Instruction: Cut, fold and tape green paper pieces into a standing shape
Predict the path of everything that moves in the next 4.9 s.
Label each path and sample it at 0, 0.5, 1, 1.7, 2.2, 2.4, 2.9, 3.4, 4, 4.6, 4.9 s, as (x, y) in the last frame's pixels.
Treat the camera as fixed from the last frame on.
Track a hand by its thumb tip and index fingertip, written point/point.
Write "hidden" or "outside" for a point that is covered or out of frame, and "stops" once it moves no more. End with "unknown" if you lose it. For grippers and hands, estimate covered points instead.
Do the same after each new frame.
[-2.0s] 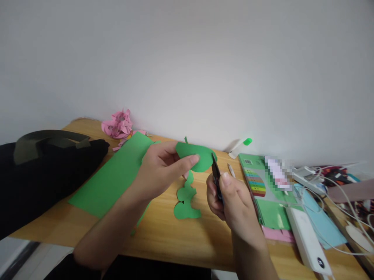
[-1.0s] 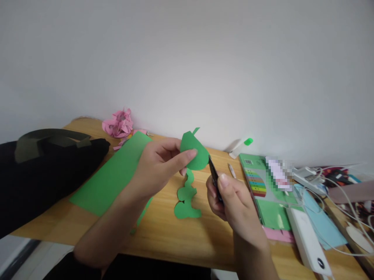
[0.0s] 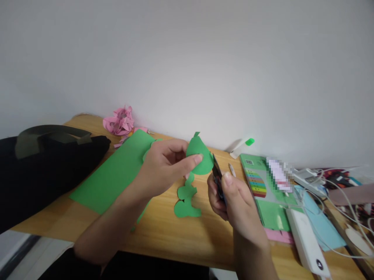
green paper leaf: (200, 156) (200, 157) (198, 153) (201, 156) (200, 156) (200, 156) (200, 156) (203, 160) (205, 165) (207, 168) (207, 169)
left hand: (205, 156)/(196, 165) (205, 156)/(196, 166) (206, 153)/(194, 163) (205, 157)/(196, 166) (205, 156)/(197, 165) (205, 155)/(198, 164) (206, 155)/(196, 163) (206, 161)/(196, 171) (208, 165)/(198, 175) (209, 168)/(195, 179) (208, 168)/(195, 180)

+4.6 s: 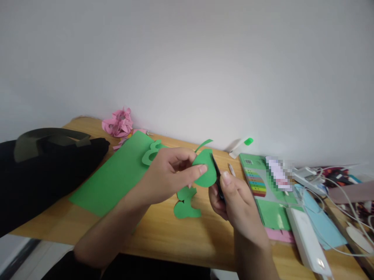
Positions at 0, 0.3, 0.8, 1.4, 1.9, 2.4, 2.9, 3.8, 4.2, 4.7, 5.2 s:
green paper leaf: (205, 168) (204, 168) (207, 173) (207, 171) (206, 170) (206, 171) (203, 170) (139, 132) (154, 134) (188, 166) (192, 186)
blue-handled thread snips: (218, 177) (218, 177) (219, 174) (218, 173) (215, 171) (216, 171) (223, 173) (227, 165) (224, 158) (201, 165) (202, 171)
thin green paper offcut: (203, 144) (203, 144) (205, 145) (204, 144) (203, 144) (207, 143) (216, 149) hidden hidden hidden hidden
left hand: (206, 167)/(192, 179) (206, 167)/(193, 180) (207, 171)/(188, 182) (209, 168)/(195, 178) (210, 163)/(206, 171) (213, 164)/(204, 175) (210, 162)/(204, 170) (141, 127)/(136, 129) (155, 130)/(151, 132) (189, 164)/(180, 168) (192, 182)/(191, 179)
right hand: (221, 173)/(217, 201) (221, 172)/(218, 202) (222, 172)/(220, 201) (220, 169)/(220, 198) (217, 166)/(216, 195) (219, 166)/(215, 194) (229, 162)/(215, 191) (234, 153)/(201, 155) (221, 154)/(208, 163) (190, 170)/(198, 175) (192, 177)/(197, 180)

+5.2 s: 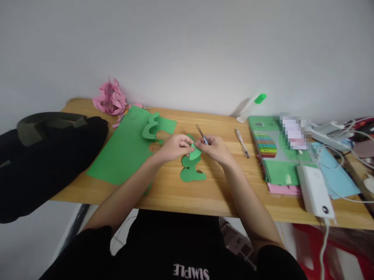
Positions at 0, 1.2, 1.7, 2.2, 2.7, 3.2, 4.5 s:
green paper leaf: (195, 153) (189, 161) (189, 161) (191, 161) (188, 159) (185, 156) (211, 149)
blue-handled thread snips: (203, 138) (207, 144) (202, 148) (201, 148) (207, 144) (219, 139) (222, 140)
left hand: (194, 150)/(193, 147) (184, 158)/(179, 167) (183, 158)/(181, 162) (185, 161)/(183, 160) (184, 157)/(180, 161) (182, 154)/(177, 160) (198, 152)/(196, 149)
right hand: (193, 144)/(199, 147) (197, 149)/(202, 153) (195, 157)/(202, 157) (195, 157)/(202, 157) (200, 146)/(206, 153) (222, 148)/(220, 138) (212, 148)/(213, 149)

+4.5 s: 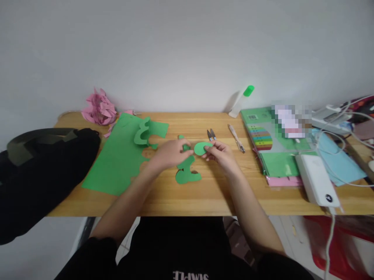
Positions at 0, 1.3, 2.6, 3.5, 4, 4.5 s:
green paper leaf: (202, 149) (188, 156) (191, 152) (208, 141) (210, 141) (200, 148)
wavy green paper stem with leaves: (186, 163) (185, 165) (190, 157) (172, 149) (187, 154) (186, 156)
left hand: (191, 153)/(190, 150) (189, 156)/(183, 154) (184, 155)/(178, 150) (171, 143)/(170, 143) (184, 154)/(177, 153) (179, 154)/(181, 152)
right hand: (203, 147)/(205, 148) (189, 153)/(193, 155) (192, 153)/(191, 156) (205, 139)/(207, 145) (207, 138)/(211, 145) (200, 148)/(205, 148)

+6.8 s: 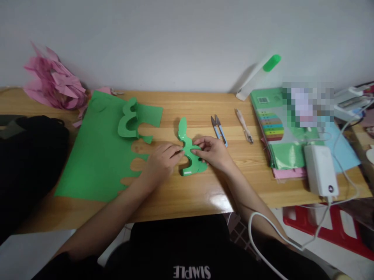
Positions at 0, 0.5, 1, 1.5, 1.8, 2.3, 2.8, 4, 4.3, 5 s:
smartphone: (303, 107) (303, 107) (303, 107) (303, 107) (303, 107) (303, 107) (303, 107) (298, 167) (300, 166) (270, 159)
left hand: (179, 155)/(185, 154) (178, 153)/(185, 154) (180, 155)/(184, 154) (177, 154)/(184, 154) (177, 155)/(185, 154) (177, 155)/(185, 156) (176, 155)/(185, 155) (316, 198)/(360, 173) (327, 197)/(357, 174) (293, 182)/(323, 159)
right hand: (191, 151)/(195, 146) (191, 151)/(195, 146) (191, 151)/(194, 145) (191, 152)/(196, 144) (191, 151)/(194, 145) (192, 151)/(194, 144) (191, 150)/(194, 145) (365, 193)/(370, 183) outside (362, 180)/(335, 178)

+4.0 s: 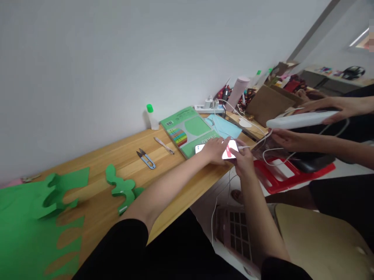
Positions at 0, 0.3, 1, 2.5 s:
smartphone: (217, 150) (215, 149) (200, 155) (170, 166)
white phone charging cable: (259, 142) (252, 140) (236, 147) (247, 155)
left hand: (225, 165)/(229, 138) (222, 161)/(224, 140) (204, 164)/(206, 142) (162, 178)/(175, 159)
right hand: (229, 149)/(235, 140) (238, 138)/(232, 140) (220, 143)/(216, 148) (191, 164)/(196, 152)

